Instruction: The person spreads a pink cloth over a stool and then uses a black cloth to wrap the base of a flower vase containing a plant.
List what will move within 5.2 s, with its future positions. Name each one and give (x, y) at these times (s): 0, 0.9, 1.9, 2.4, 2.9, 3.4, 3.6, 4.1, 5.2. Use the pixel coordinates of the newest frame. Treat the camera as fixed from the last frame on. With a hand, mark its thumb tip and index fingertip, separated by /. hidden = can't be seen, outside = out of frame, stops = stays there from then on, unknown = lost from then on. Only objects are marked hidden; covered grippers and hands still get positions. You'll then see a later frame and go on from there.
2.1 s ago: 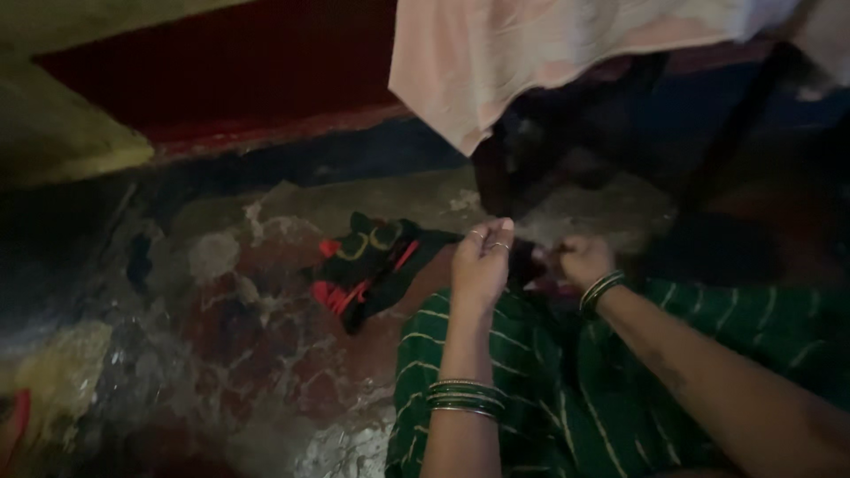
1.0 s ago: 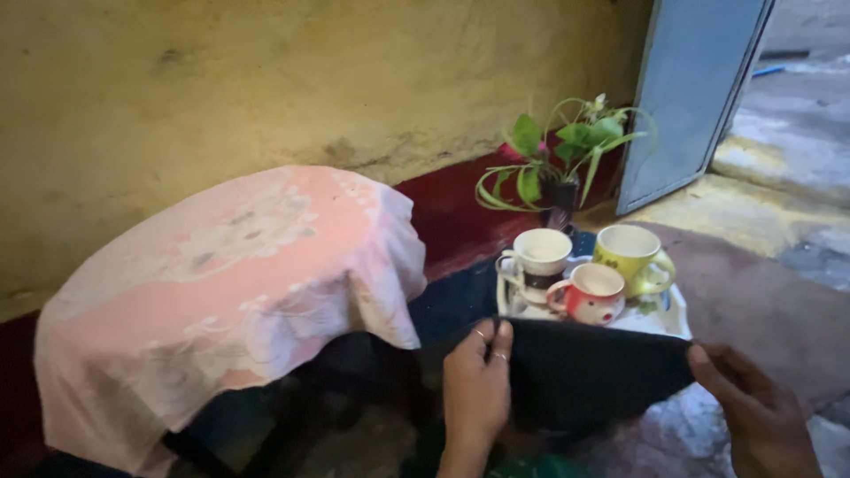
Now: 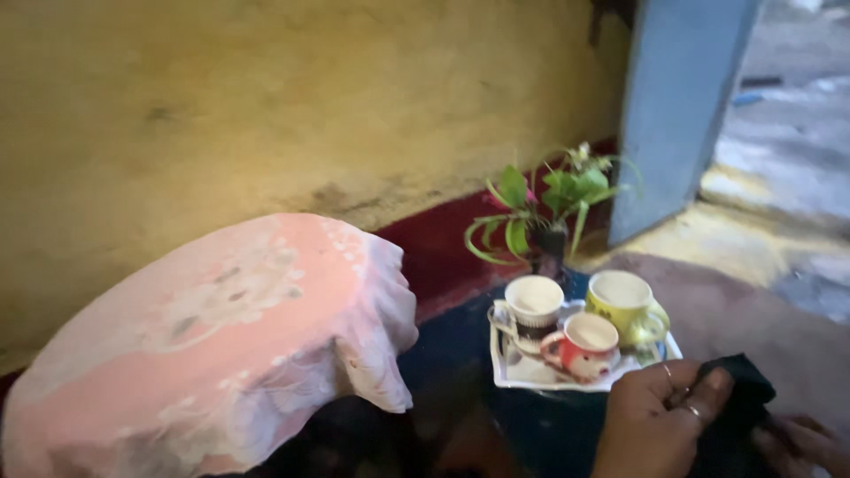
black cloth: (730, 412) hidden hidden hidden hidden (540, 394) (491, 372) (510, 381) (432, 352)
dark vase with leaves and flowers: (549, 250) (553, 248) (463, 314) (403, 405) (396, 419) (448, 392) (467, 355) (475, 350) (414, 324)
left hand: (721, 384)/(721, 394) (480, 298)/(479, 277) (484, 341)/(460, 306) (429, 401)/(414, 386) (417, 415)/(411, 395) (428, 362)/(459, 365) (465, 371)/(495, 357) (469, 363)/(496, 362) (387, 300)/(416, 310)
right hand: (710, 433)/(715, 418) (557, 259)/(580, 242) (481, 304)/(489, 264) (471, 444)/(466, 434) outside/(485, 471) (510, 424)/(517, 378) (460, 411)/(471, 354) (488, 412)/(495, 358) (413, 364)/(435, 300)

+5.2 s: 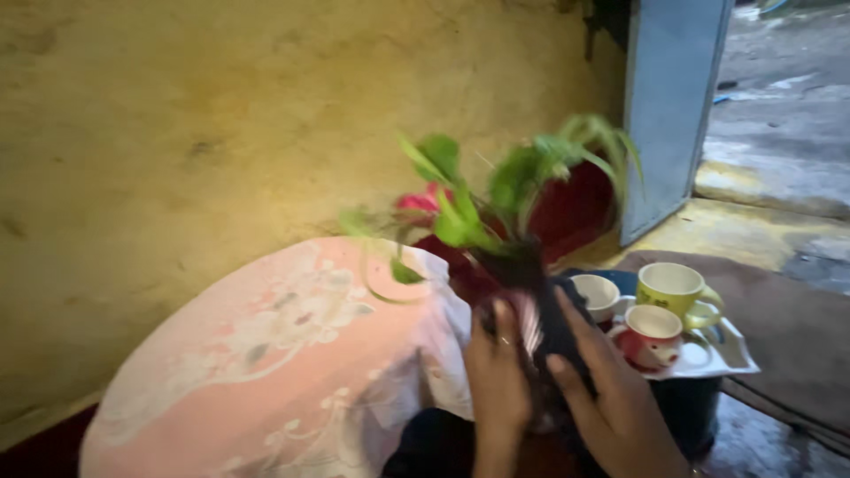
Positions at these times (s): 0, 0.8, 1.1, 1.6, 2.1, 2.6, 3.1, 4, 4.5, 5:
black cloth: (568, 348) (537, 289) (566, 324) (617, 377) (629, 361) (631, 351) (618, 396) (654, 401) (620, 383) (616, 380)
dark vase with leaves and flowers: (527, 325) (522, 308) (536, 307) (580, 365) (602, 355) (612, 349) (545, 337) (584, 336) (581, 348) (594, 364)
left hand: (497, 303)/(517, 313) (491, 294)/(509, 288) (513, 293)/(523, 291) (546, 329)/(557, 332) (572, 330)/(580, 340) (592, 332)/(592, 337) (518, 320)/(527, 327) (542, 322)/(574, 328) (552, 328)/(578, 325) (568, 327)/(586, 321)
right hand: (549, 363)/(561, 295) (515, 290)/(533, 219) (543, 322)/(567, 248) (581, 304)/(578, 274) (604, 301)/(594, 272) (618, 322)/(646, 263) (595, 411)/(608, 356) (652, 346)/(641, 322) (590, 323)/(587, 310) (601, 351)/(592, 290)

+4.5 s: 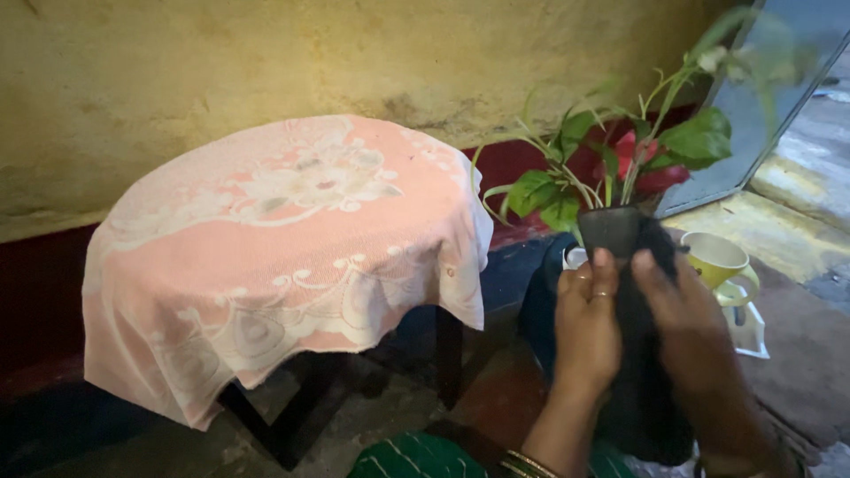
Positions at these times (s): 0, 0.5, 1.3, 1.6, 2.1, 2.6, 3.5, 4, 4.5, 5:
black cloth: (647, 325) (648, 319) (627, 329) (629, 321) (630, 324) (625, 322) (650, 323) (639, 320) (639, 318) (633, 331)
dark vase with leaves and flowers: (618, 285) (623, 305) (606, 308) (607, 306) (609, 316) (601, 308) (626, 315) (615, 319) (618, 324) (611, 317)
left hand: (600, 257)/(618, 266) (613, 262)/(627, 266) (596, 261)/(617, 273) (598, 259)/(612, 273) (600, 271)/(624, 284) (590, 261)/(617, 280) (610, 267)/(633, 290) (601, 276)/(619, 292) (600, 278)/(620, 298) (598, 274)/(615, 308)
right hand: (641, 261)/(634, 253) (648, 286)/(653, 232) (626, 300)/(633, 243) (631, 284)/(630, 234) (630, 299)/(635, 248) (627, 315)/(623, 266) (662, 305)/(668, 251) (650, 291)/(648, 240) (645, 291)/(646, 239) (644, 303)/(643, 252)

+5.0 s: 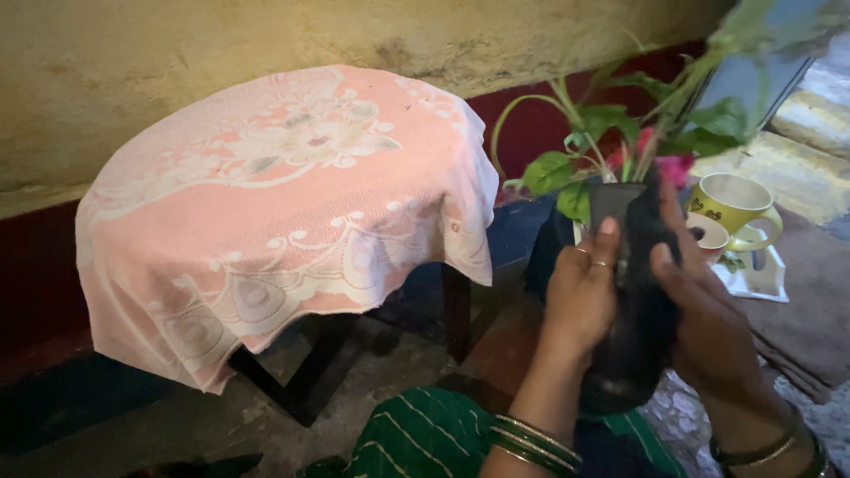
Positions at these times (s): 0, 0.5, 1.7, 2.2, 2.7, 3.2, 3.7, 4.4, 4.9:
black cloth: (645, 285) (643, 281) (643, 269) (619, 282) (611, 313) (597, 315) (620, 293) (634, 369) (634, 406)
dark vase with leaves and flowers: (622, 272) (622, 268) (616, 290) (591, 276) (574, 265) (564, 261) (593, 267) (632, 244) (609, 282)
left hand: (608, 227)/(625, 262) (608, 217)/(624, 251) (602, 241)/(619, 252) (575, 231)/(591, 238) (558, 230)/(575, 244) (555, 221)/(574, 233) (586, 218)/(594, 237) (678, 247)/(610, 232) (648, 266)/(634, 232)
right hand: (659, 256)/(658, 200) (649, 254)/(653, 197) (636, 242)/(647, 184) (607, 258)/(624, 198) (596, 327)/(595, 273) (590, 327)/(593, 275) (606, 306)/(624, 247) (605, 341)/(608, 301) (624, 379)/(590, 332)

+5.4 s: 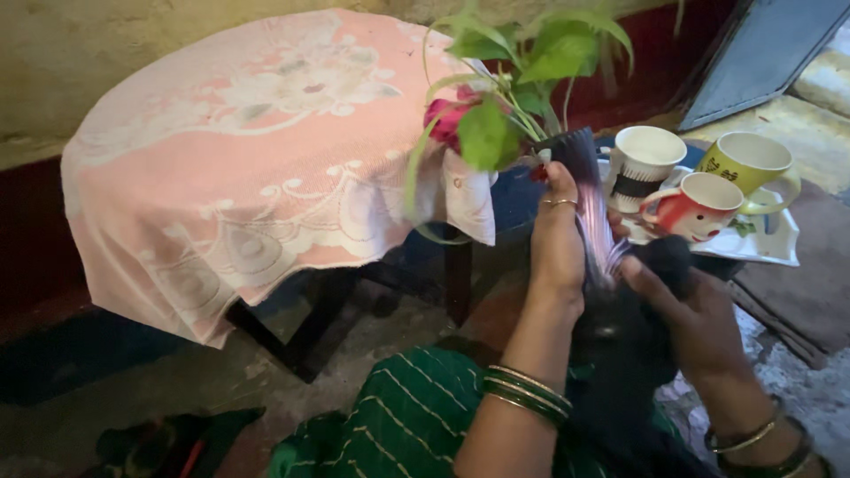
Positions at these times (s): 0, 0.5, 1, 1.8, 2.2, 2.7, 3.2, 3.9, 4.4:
black cloth: (635, 332) (659, 262) (644, 265) (667, 222) (637, 283) (610, 344) (622, 395) (619, 405) (596, 390)
dark vase with leaves and flowers: (591, 232) (634, 241) (629, 237) (632, 247) (610, 282) (585, 305) (601, 332) (593, 363) (577, 367)
left hand: (552, 163)/(605, 198) (630, 189)/(620, 196) (630, 174)/(619, 193) (646, 198)/(628, 200) (615, 214)/(621, 237) (594, 252)/(588, 262) (602, 278)/(600, 279) (588, 318)/(600, 306) (561, 314)/(585, 305)
right hand: (626, 273)/(625, 277) (655, 231)/(671, 184) (641, 265)/(627, 248) (651, 242)/(647, 252) (629, 287)/(662, 214) (602, 350)/(608, 279) (620, 401)/(625, 331) (600, 374)/(623, 310) (582, 420)/(591, 355)

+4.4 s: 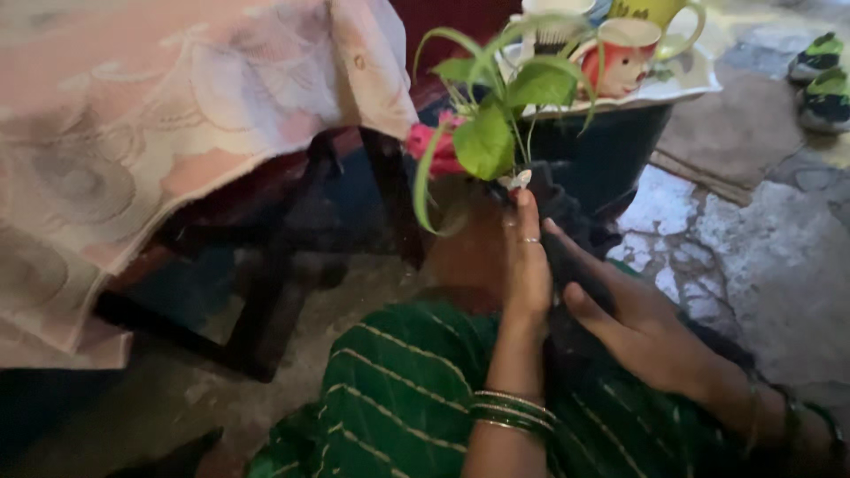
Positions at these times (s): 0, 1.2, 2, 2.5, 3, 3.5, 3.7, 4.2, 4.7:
black cloth: (574, 259) (551, 277) (572, 236) (567, 256) (552, 256) (558, 275) (598, 281) (530, 248) (533, 237)
dark vase with leaves and flowers: (547, 252) (536, 252) (550, 252) (551, 252) (529, 252) (529, 253) (527, 244) stops
left hand: (515, 196)/(538, 189) (504, 196)/(536, 203) (514, 201)/(543, 197) (518, 197)/(565, 207) (493, 200)/(518, 195) (505, 196)/(524, 198) (483, 205)/(532, 195) (480, 206)/(527, 198) (476, 201)/(513, 190)
right hand: (568, 292)/(558, 229) (551, 289)/(533, 220) (545, 230)/(542, 166) (550, 248)/(529, 203) (562, 273)/(540, 242) (577, 240)/(555, 225) (619, 266)/(557, 269) (545, 272)/(517, 212) (533, 261)/(512, 196)

